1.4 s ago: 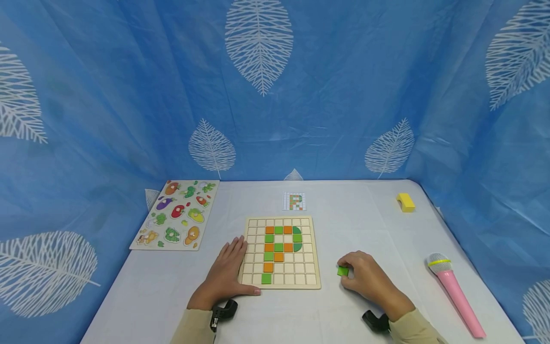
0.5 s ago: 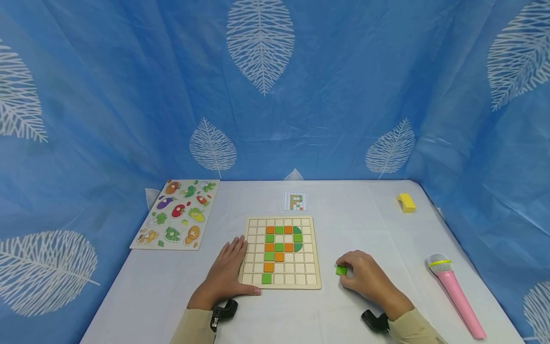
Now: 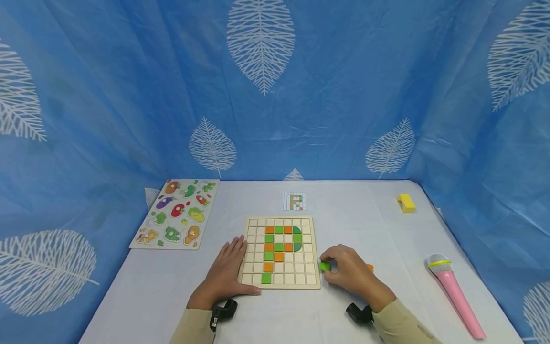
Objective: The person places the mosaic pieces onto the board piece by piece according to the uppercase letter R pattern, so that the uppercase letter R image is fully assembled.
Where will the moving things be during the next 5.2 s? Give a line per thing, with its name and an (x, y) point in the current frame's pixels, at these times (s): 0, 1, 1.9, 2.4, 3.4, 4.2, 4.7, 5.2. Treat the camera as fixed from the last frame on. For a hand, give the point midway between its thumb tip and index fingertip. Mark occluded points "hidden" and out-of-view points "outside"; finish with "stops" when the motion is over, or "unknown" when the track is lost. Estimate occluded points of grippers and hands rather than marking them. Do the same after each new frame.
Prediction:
green square mosaic tile: (325, 267) (289, 268) stops
right hand: (325, 268) (290, 269) (295, 270) (295, 269) (309, 266) (357, 263) (369, 265) (369, 266)

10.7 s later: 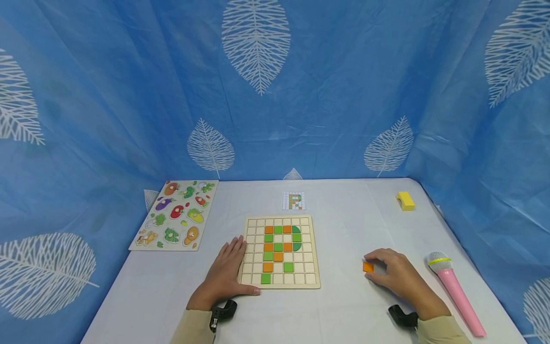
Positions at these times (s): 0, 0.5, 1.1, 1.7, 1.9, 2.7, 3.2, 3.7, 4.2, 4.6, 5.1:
orange square mosaic tile: (368, 268) (368, 268) (368, 268) (368, 266) (368, 266) (368, 266) (368, 266) (369, 267) (369, 266) (369, 266) (357, 265)
right hand: (367, 269) (367, 268) (367, 268) (367, 267) (367, 267) (367, 268) (367, 268) (368, 268) (368, 268) (367, 267) (355, 266)

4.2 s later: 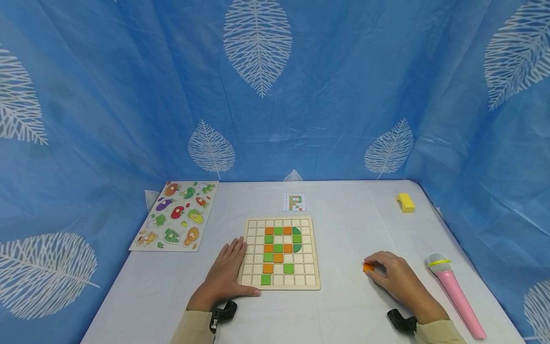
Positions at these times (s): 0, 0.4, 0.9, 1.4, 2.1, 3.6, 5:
orange square mosaic tile: (369, 268) (369, 268) (357, 267) (318, 272) (303, 276) (299, 279) (300, 278)
right hand: (368, 269) (367, 269) (355, 268) (317, 272) (302, 277) stops

